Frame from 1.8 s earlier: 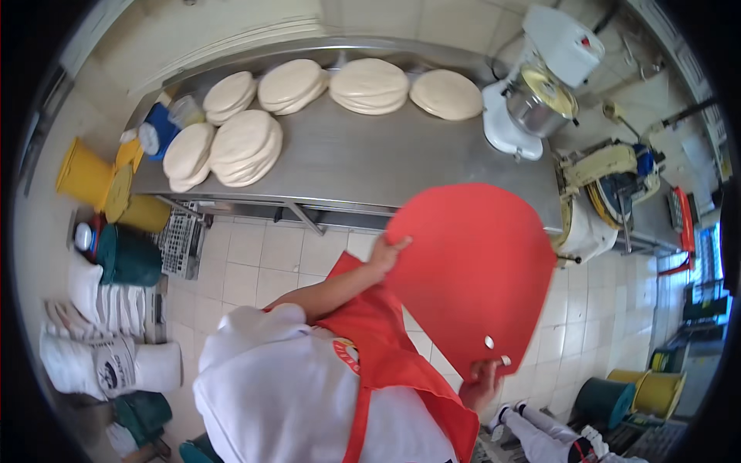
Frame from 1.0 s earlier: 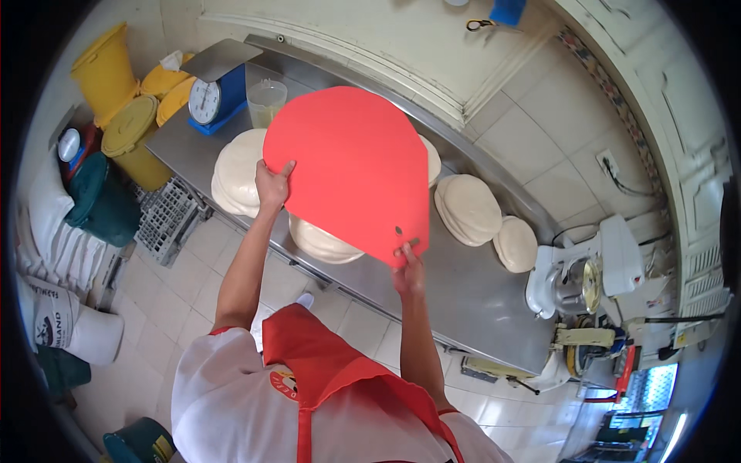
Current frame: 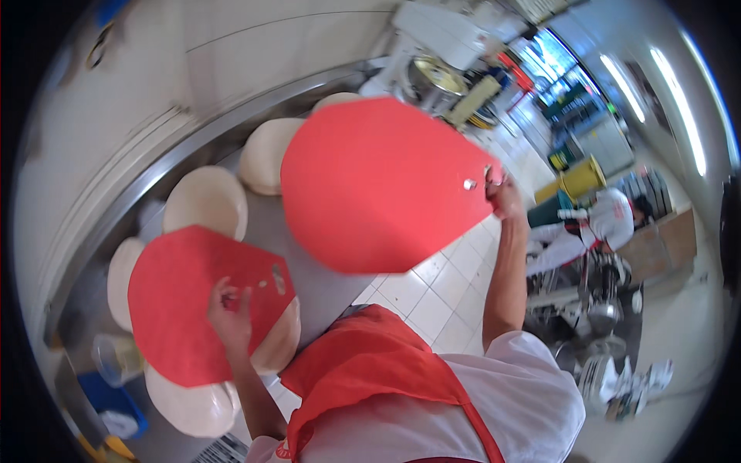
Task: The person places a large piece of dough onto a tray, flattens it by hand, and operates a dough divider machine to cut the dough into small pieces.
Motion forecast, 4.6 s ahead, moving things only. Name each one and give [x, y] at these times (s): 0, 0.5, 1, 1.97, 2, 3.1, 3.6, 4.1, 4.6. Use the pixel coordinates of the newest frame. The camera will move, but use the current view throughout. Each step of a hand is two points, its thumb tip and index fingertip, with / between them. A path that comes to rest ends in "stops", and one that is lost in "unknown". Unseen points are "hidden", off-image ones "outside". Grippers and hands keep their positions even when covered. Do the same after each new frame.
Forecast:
red plastic divider tray: [376, 185] [395, 208] [396, 198] [393, 212] [393, 212] [393, 212] [390, 205] [390, 197] [398, 212]
large round piece of dough: [338, 100] [338, 100] [338, 100] [352, 120] [354, 119] [406, 192] [391, 185] [389, 178] [409, 191]
left hand: [244, 290]/[230, 281] [382, 230]/[367, 225] [411, 214]/[399, 195] [336, 113]/[330, 106] [340, 112]/[334, 106] [388, 178]/[371, 166] [373, 168]/[358, 162] [357, 173]/[343, 173] [374, 182]/[361, 187]
right hand: [483, 192]/[485, 182] [423, 269]/[417, 266] [424, 220]/[426, 201] [357, 106]/[358, 101] [358, 105]/[360, 100] [410, 203]/[411, 182] [394, 202]/[388, 181] [380, 188]/[364, 169] [407, 195]/[383, 174]

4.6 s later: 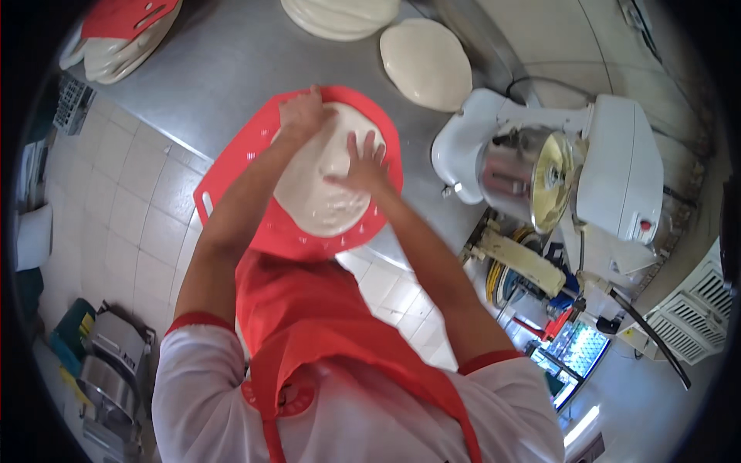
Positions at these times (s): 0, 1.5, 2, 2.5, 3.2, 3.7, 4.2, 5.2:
large round piece of dough: [328, 170] [311, 186] [313, 197] [307, 199] [310, 185] [313, 161] [312, 157] [267, 178]
left hand: [329, 112]/[317, 96] [272, 163]/[255, 158] [302, 130]/[292, 121] [288, 160]/[274, 140] [318, 141]/[324, 117] [333, 110]/[326, 94] [290, 126]/[270, 114] [257, 131]/[239, 114]
right hand: [325, 171]/[353, 129] [310, 183]/[300, 141] [312, 208]/[326, 166] [319, 184]/[308, 139] [310, 195]/[324, 165] [288, 173]/[315, 144] [299, 151]/[311, 108] [282, 176]/[275, 125]

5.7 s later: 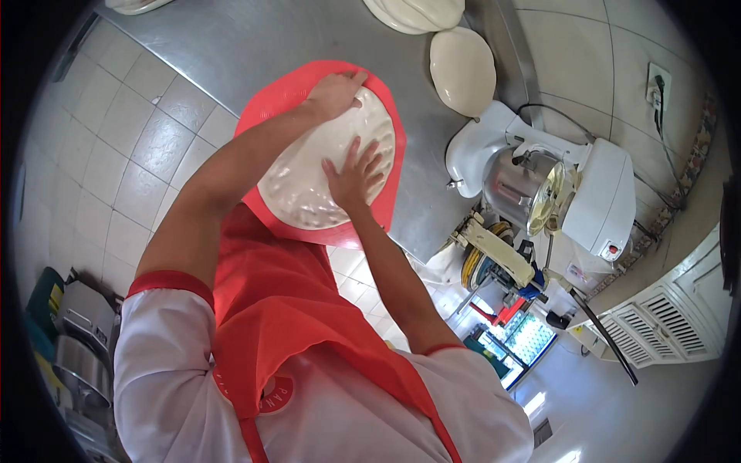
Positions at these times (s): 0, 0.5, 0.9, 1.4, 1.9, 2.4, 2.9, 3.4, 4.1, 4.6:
red plastic divider tray: [322, 155] [319, 153] [315, 140] [319, 140] [323, 144] [326, 143] [325, 144] [312, 143] [314, 141] [316, 137]
large round piece of dough: [326, 159] [325, 155] [325, 139] [329, 136] [330, 140] [331, 138] [328, 137] [323, 137] [325, 137] [321, 130]
left hand: [355, 102]/[361, 75] [348, 77]/[344, 57] [317, 90]/[303, 71] [347, 69]/[340, 53] [332, 75]/[324, 56] [326, 83]/[322, 62] [323, 83]/[315, 55] [343, 104]/[326, 60] [350, 117]/[332, 75] [243, 106]/[233, 104]
right hand: [321, 170]/[361, 145] [332, 151]/[359, 104] [317, 107]/[339, 68] [324, 154]/[348, 130] [331, 124]/[362, 89] [342, 146]/[365, 123] [320, 118]/[332, 70] [342, 146]/[357, 121] [338, 141]/[354, 115] [328, 90]/[336, 63]

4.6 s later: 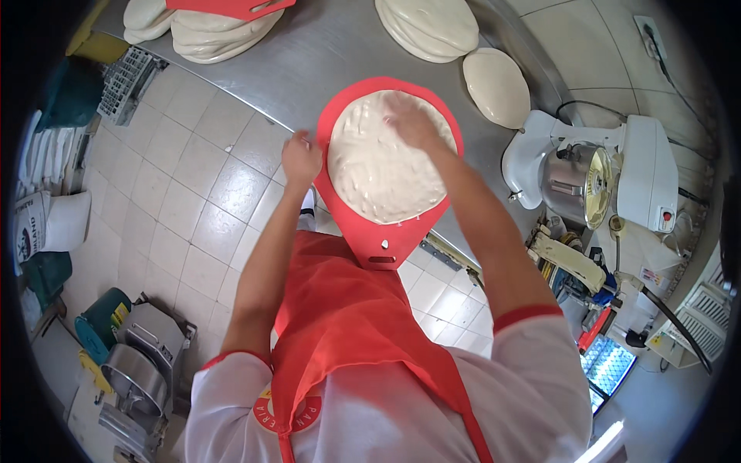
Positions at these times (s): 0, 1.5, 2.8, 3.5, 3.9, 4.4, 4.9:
large round piece of dough: [390, 156] [399, 150] [401, 164] [395, 154] [395, 146] stops
left hand: [321, 136]/[311, 136] [348, 203]/[382, 171] [427, 175]/[449, 148] [435, 164]/[447, 158] [444, 146]/[455, 139] [417, 156]/[438, 140] [396, 166]/[419, 154]
right hand: [390, 121]/[393, 98] [405, 244]/[393, 247] [382, 182]/[413, 185] [395, 166]/[423, 176] [404, 158]/[434, 155] [384, 171]/[414, 171] [386, 175]/[418, 185]

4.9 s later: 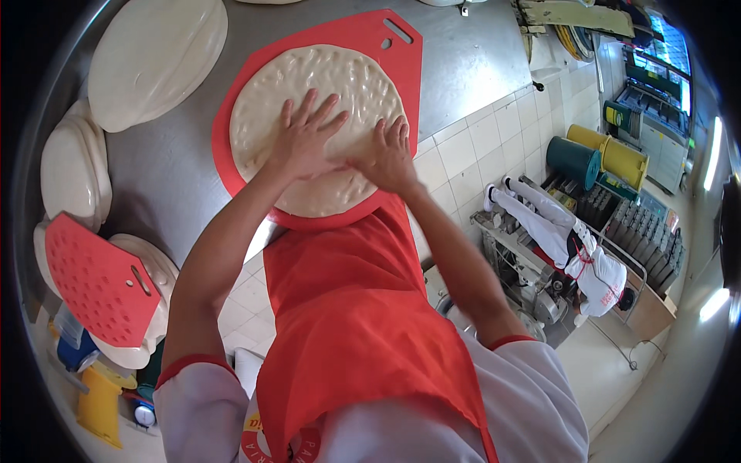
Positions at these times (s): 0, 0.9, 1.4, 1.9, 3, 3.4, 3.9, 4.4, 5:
red plastic divider tray: [321, 122] [318, 123] [313, 127] [313, 127] [313, 127] [319, 111] [316, 113] [310, 123] [358, 138]
large round piece of dough: [318, 131] [317, 128] [310, 136] [309, 136] [305, 132] [313, 118] [313, 124] [311, 135] [351, 143]
left hand: [346, 157]/[343, 113] [344, 220]/[339, 197] [311, 223]/[317, 221] [332, 174]/[289, 175] [296, 88]/[264, 65] [333, 84]/[287, 52] [406, 115]/[362, 91] [316, 175]/[277, 192] [251, 161]/[252, 156]
right hand: [350, 160]/[379, 120] [368, 178]/[352, 145] [352, 194]/[324, 185] [346, 165]/[327, 137] [302, 99]/[300, 72] [393, 34]/[398, 21] [393, 28]/[401, 23] [398, 51]/[404, 44] [440, 101]/[444, 92]

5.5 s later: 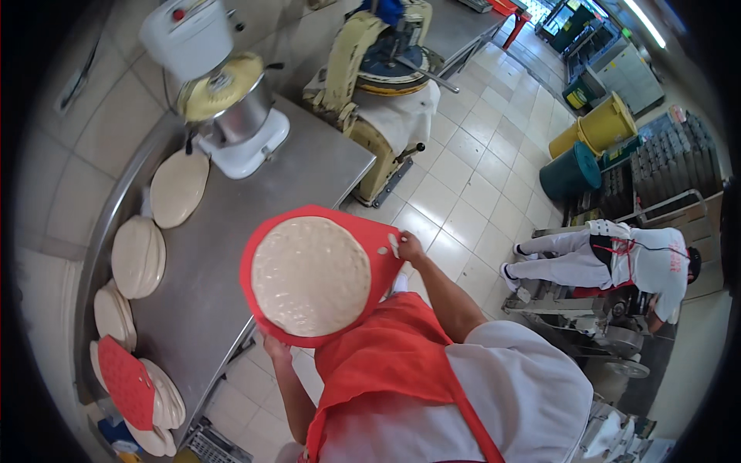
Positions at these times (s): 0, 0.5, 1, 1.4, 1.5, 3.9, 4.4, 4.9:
red plastic divider tray: [318, 274] [442, 178] [415, 116] [405, 115] [403, 97] stops
large round piece of dough: [310, 275] [419, 190] [392, 145] hidden hidden hidden [329, 117] hidden
left hand: [256, 326]/[268, 322] [369, 163]/[367, 174] [354, 126]/[349, 143] [379, 145]/[376, 154] [393, 138]/[388, 146] unknown
right hand: [392, 242]/[389, 235] [502, 202]/[501, 215] [446, 139]/[442, 143] [419, 121]/[416, 128] [426, 123]/[423, 128] [410, 146]/[412, 152] [400, 146]/[404, 152] [485, 58]/[488, 58]

